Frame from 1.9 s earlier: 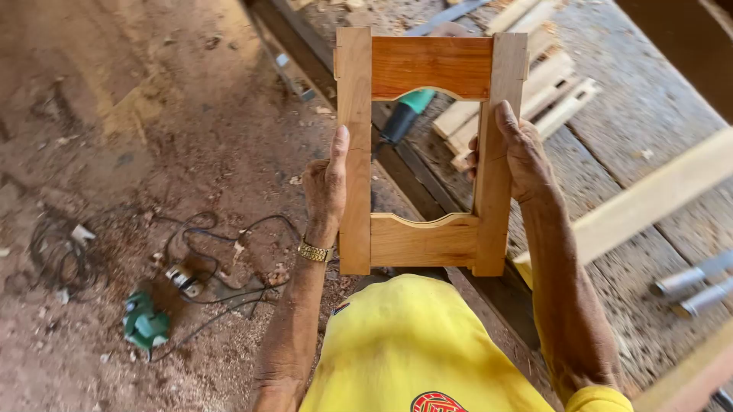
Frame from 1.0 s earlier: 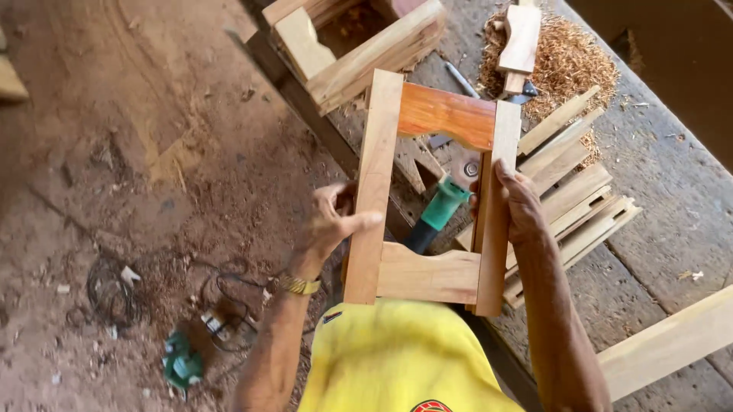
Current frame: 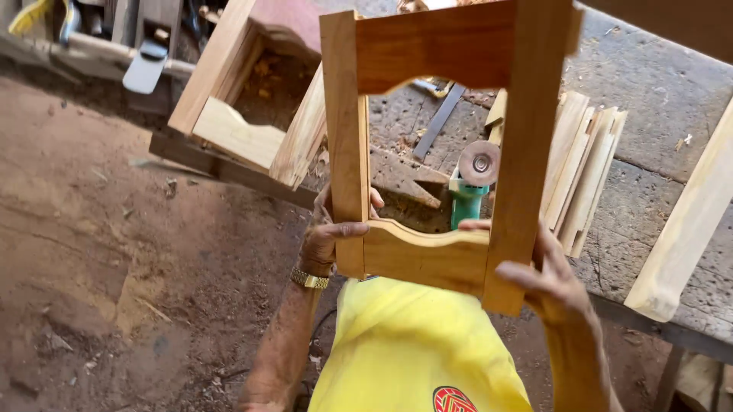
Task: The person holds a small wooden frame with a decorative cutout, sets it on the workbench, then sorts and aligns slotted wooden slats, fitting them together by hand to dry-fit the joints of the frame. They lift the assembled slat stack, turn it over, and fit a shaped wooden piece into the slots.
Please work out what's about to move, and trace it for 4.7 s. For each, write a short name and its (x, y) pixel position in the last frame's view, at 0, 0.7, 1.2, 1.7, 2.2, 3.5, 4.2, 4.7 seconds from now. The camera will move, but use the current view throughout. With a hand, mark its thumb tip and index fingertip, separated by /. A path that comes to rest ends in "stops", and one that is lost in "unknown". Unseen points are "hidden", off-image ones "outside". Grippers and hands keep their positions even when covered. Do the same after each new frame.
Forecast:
wooden frame with orange curved rail: (441, 149) (448, 148) (555, 125) (532, 153) (527, 127) (331, 106) (305, 100) (265, 77)
left hand: (372, 231)/(364, 185) (388, 155)/(378, 153) (395, 109)/(391, 139) (403, 189)/(424, 132) (400, 200)/(394, 130) (281, 79)/(265, 102) (228, 96)/(235, 81) (208, 92)/(191, 76)
right hand: (488, 275)/(498, 193) (458, 305)/(486, 259) (466, 301)/(469, 221) (553, 274)/(501, 215) (514, 264)/(497, 201) (289, 183)/(290, 153) (315, 182)/(339, 156) (291, 154)/(320, 148)

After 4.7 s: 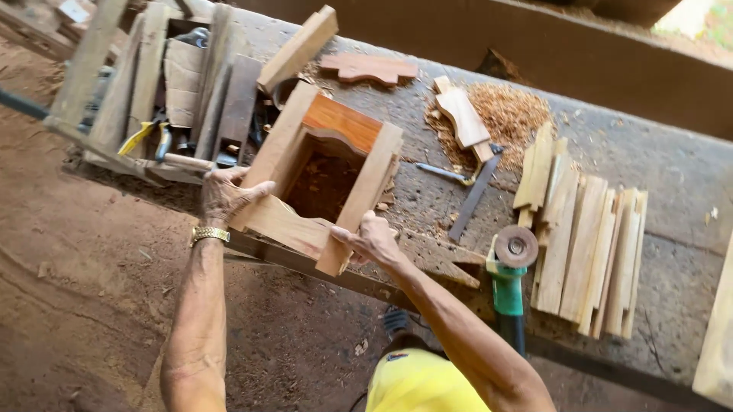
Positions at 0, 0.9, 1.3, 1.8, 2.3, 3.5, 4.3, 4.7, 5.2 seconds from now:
slotted wooden slat: (626, 263) (626, 263) (626, 263) (626, 263) (611, 275) (621, 288) (616, 291) (638, 285) (638, 285)
slotted wooden slat: (605, 261) (605, 261) (605, 261) (605, 261) (605, 261) (598, 280) stops
slotted wooden slat: (584, 248) (584, 248) (584, 248) (584, 248) (584, 248) (584, 248) (572, 252) (618, 279) (696, 317)
left hand: (266, 186)/(254, 173) (425, 339)/(392, 320) (559, 395)/(544, 365) (583, 331)/(564, 314) (585, 340)/(570, 327) (585, 349)/(568, 321) (527, 303)/(519, 278) (580, 318)/(557, 301) (563, 319)/(579, 290)
right hand: (334, 239)/(359, 232) (612, 399)/(621, 408) (626, 377)/(674, 357) (624, 388)/(673, 365) (616, 385)/(661, 357) (586, 329)/(607, 325) (587, 326)/(605, 324) (619, 322)/(630, 314) (700, 333)/outside

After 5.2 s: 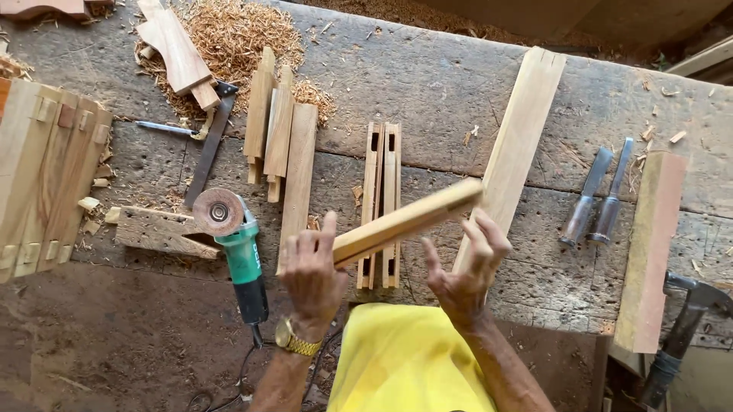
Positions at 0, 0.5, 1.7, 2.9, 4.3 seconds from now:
slotted wooden slat: (401, 224) (436, 212) (416, 199) (389, 266) (382, 198)
left hand: (337, 249)/(332, 218) (436, 298)/(418, 244) (374, 279)/(358, 261) (355, 275)/(368, 240) (308, 228)/(286, 223)
right hand: (424, 236)/(463, 221) (420, 238)/(427, 221) (409, 218)/(422, 204) (407, 289)/(392, 245) (377, 236)/(398, 218)

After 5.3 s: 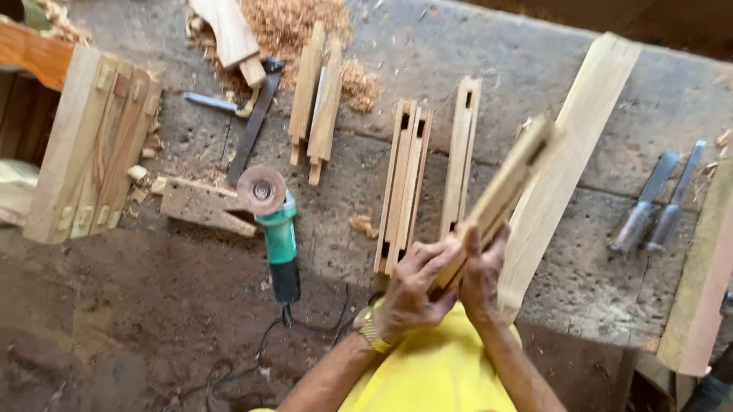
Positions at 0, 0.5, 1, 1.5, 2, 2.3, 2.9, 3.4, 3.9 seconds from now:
slotted wooden slat: (493, 206) (458, 231) (448, 222) (429, 201) (431, 207) (432, 202) (448, 194) stops
left hand: (459, 287)/(463, 248) (422, 258)/(385, 216) (425, 235)/(391, 200) (398, 246)/(378, 218) (385, 246)/(370, 227) (393, 240)/(369, 215) (397, 228)/(373, 208) stops
right hand: (466, 224)/(484, 209) (428, 242)/(454, 225) (425, 232)/(446, 210) (404, 207)/(440, 182) (409, 214)/(448, 187) (411, 210)/(449, 187) (425, 197)/(464, 179) stops

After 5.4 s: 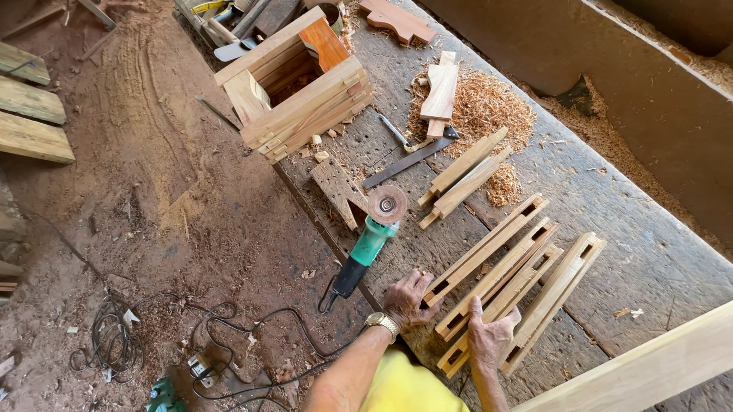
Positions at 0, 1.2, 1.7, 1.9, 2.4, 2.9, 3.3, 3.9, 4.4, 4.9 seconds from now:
slotted wooden slat: (500, 310) (497, 309) (502, 306) (504, 305) (501, 310) (500, 310) (504, 311) (509, 307) (508, 299) (500, 278)
left hand: (442, 297)/(430, 272) (441, 295)/(431, 270) (431, 310)/(436, 264) (427, 308)/(424, 292) (426, 292)/(420, 280) (429, 286)/(427, 276) (434, 305)/(433, 278) (439, 305)/(437, 280) (481, 284)/(525, 295) (438, 298)/(442, 279)
right hand: (476, 299)/(519, 307) (477, 295)/(510, 302) (489, 292)/(514, 308) (503, 294)/(506, 303) (482, 296)/(506, 314) (484, 296)/(508, 313) (487, 297)/(510, 314) (490, 295)/(512, 314) (478, 309)/(508, 303) (461, 311)/(486, 316)

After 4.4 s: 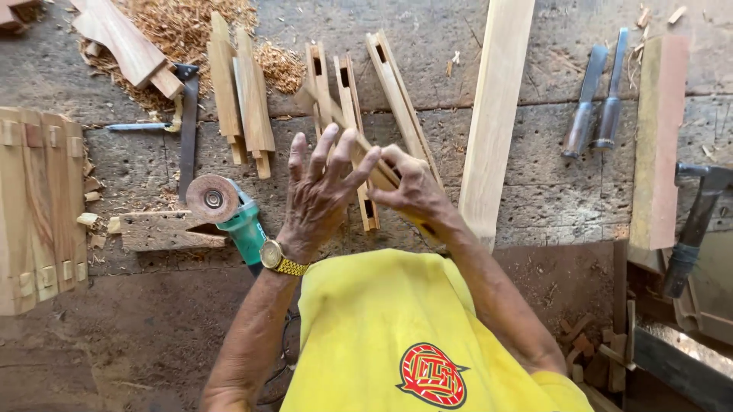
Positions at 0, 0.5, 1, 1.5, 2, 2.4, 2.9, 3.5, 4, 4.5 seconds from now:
slotted wooden slat: (355, 132) (355, 132) (360, 139) (354, 143) (350, 143) (348, 142) (352, 143) (353, 141) (361, 128) (366, 120)
slotted wooden slat: (322, 114) (322, 114) (322, 114) (322, 114) (322, 114) (322, 114) (322, 114) (322, 114) (343, 126) (347, 117)
slotted wooden slat: (372, 160) (355, 148) (314, 143) (304, 141) (305, 140) (303, 140) (302, 138) (311, 137) (327, 133) (330, 124)
left hand: (347, 171)/(374, 147) (340, 215)/(325, 201) (333, 201)/(306, 188) (305, 181)/(302, 171) (307, 176)/(305, 170) (306, 176)/(304, 171) (306, 174)/(301, 167) (319, 179)/(314, 170) (336, 174)/(326, 162) (372, 204)/(330, 161)
right hand: (365, 192)/(376, 162) (360, 206)/(377, 187) (362, 206)/(387, 182) (357, 208)/(377, 188) (353, 209)/(372, 192) (352, 208)/(371, 193) (356, 236)/(373, 204) (361, 232)/(375, 207) (380, 214)/(382, 192) (378, 213)/(385, 187)

